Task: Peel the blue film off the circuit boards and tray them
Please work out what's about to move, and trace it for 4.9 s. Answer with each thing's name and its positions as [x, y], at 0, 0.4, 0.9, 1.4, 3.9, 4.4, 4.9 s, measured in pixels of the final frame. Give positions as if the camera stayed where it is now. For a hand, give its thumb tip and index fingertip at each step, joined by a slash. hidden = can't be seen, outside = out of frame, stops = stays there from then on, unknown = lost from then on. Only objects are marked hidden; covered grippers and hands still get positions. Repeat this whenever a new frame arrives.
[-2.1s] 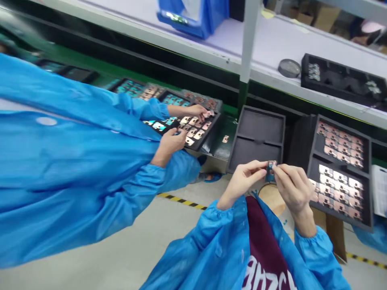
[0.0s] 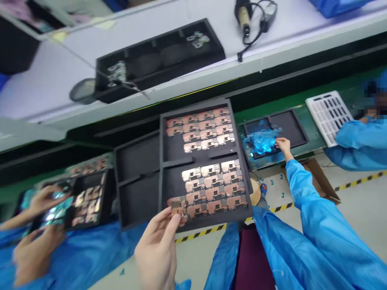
copper-faced circuit board: [180, 211] [176, 185] [167, 137] [180, 134] hidden [177, 138] [177, 138]
empty black foam tray: [145, 176] [145, 176] [145, 176] [145, 176] [75, 235] [231, 161] [289, 133]
left hand: [180, 210]/[173, 207] [176, 187]/[170, 187] [164, 139]/[164, 135] [175, 134]/[180, 134] [157, 277]/[166, 263] unknown
right hand: [276, 140]/[277, 141] [270, 139]/[273, 135] [278, 180]/[281, 175] [279, 182]/[280, 177] outside unknown

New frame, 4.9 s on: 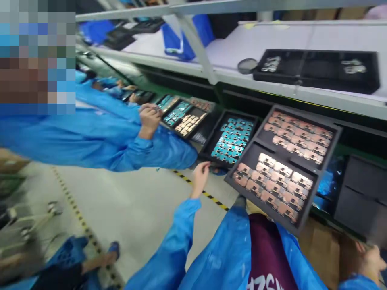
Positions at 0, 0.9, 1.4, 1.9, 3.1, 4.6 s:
copper-faced circuit board: hidden [228, 148] [273, 188] [283, 190] [278, 188] [273, 193]
blue protective film: hidden [228, 148] [273, 187] [283, 190] [277, 191] [270, 200]
left hand: [208, 166]/[211, 165] [229, 149]/[227, 146] [271, 190]/[271, 187] [278, 192]/[282, 190] [275, 188]/[275, 185] [272, 194]/[273, 188]
right hand: [373, 230]/[372, 225] [344, 226]/[355, 217] [275, 189]/[275, 187] [289, 191]/[286, 187] [282, 198]/[274, 192] [277, 207]/[272, 202]

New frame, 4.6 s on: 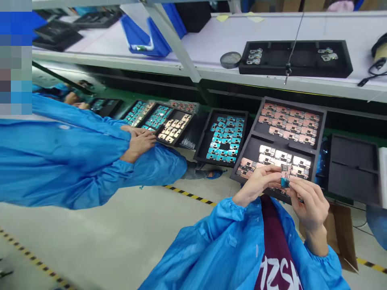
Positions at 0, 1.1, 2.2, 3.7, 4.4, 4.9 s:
copper-faced circuit board: [285, 175] [282, 172] [284, 172] [277, 167] [271, 166] [266, 126]
blue protective film: [284, 182] [280, 180] [288, 180] [282, 180] [282, 187] [310, 197]
left hand: [286, 175]/[282, 171] [284, 173]/[278, 170] [289, 176]/[279, 170] [282, 172]/[273, 167] [278, 170]/[269, 165] [265, 125]/[268, 124]
right hand: [290, 187]/[288, 182] [283, 188]/[277, 186] [285, 191]/[279, 188] [284, 193]/[277, 188] [285, 194]/[277, 191] [315, 198]/[314, 195]

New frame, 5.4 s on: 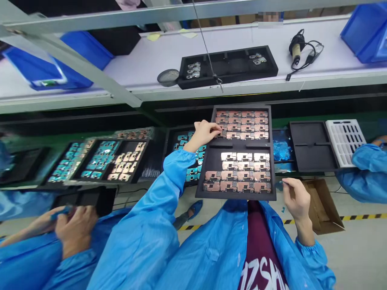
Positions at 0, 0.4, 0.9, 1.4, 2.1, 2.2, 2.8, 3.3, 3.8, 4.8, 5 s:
copper-faced circuit board: [221, 134] [210, 139] [219, 135] stops
blue protective film: [281, 182] [281, 155] hidden hidden hidden hidden hidden hidden hidden hidden hidden
copper-faced circuit board: hidden hidden [187, 172] [190, 164] [229, 170] [234, 170] [243, 171] [242, 174] [236, 172] [214, 165] [214, 165]
blue protective film: hidden hidden [187, 172] [190, 164] [229, 169] [234, 170] [243, 171] [242, 182] [243, 182] [297, 170] [295, 167]
left hand: [220, 131]/[221, 132] [209, 136]/[209, 136] [185, 175]/[188, 171] [193, 176]/[195, 172] [232, 174]/[234, 174] [234, 173]/[236, 174] [241, 174]/[247, 173] [241, 177]/[243, 174] [238, 172]/[237, 165] [213, 164]/[207, 164] [211, 165]/[207, 166]
right hand: [286, 186]/[282, 183] [284, 151]/[284, 154] unknown

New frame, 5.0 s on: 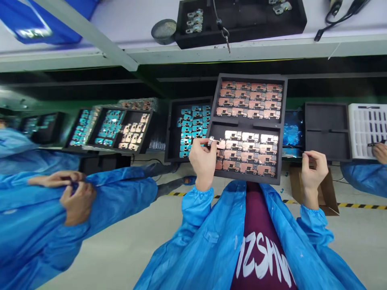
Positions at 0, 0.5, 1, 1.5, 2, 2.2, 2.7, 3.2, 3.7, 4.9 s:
blue protective film: [304, 154] [294, 140] [292, 132] hidden hidden hidden hidden hidden hidden hidden
copper-faced circuit board: hidden hidden hidden hidden [183, 147] [183, 147] [177, 148] [171, 144] [214, 154] [245, 158]
blue protective film: hidden hidden hidden hidden [183, 147] [183, 147] [177, 148] [169, 144] [212, 154] [243, 170]
left hand: [213, 143]/[208, 143] [213, 143]/[209, 144] [216, 144]/[223, 138] [218, 137]/[212, 127] [170, 138]/[171, 134] [177, 145]/[180, 143] [183, 149]/[178, 147] [170, 144]/[170, 142] [214, 159]/[213, 155] [240, 161]/[242, 153]
right hand: [304, 155]/[304, 155] [293, 138]/[295, 139] [292, 133]/[293, 133] [280, 134]/[280, 124] [220, 136]/[222, 139] [218, 137]/[220, 141] [228, 144]/[228, 141] [220, 154]/[217, 151] [219, 156]/[219, 154] [252, 178]/[243, 176]

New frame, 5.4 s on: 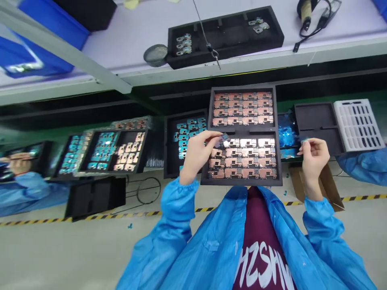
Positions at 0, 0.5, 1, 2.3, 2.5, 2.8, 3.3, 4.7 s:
copper-faced circuit board: [223, 141] [220, 144] [219, 144] [235, 143] [230, 143] [218, 144] stops
blue protective film: [302, 142] [289, 134] [287, 132] hidden hidden hidden hidden hidden
left hand: [220, 139]/[223, 138] [217, 138]/[223, 141] [216, 140]/[219, 141] [235, 142]/[239, 143] [230, 141]/[234, 140] [203, 148]/[201, 142] [212, 155]/[214, 145] [221, 164]/[226, 162]
right hand: [302, 145]/[303, 143] [291, 133]/[290, 133] [289, 134]/[288, 134] [297, 130]/[293, 125] [295, 131]/[292, 126] [283, 146]/[285, 136] [272, 155]/[275, 140] [235, 165]/[230, 164]

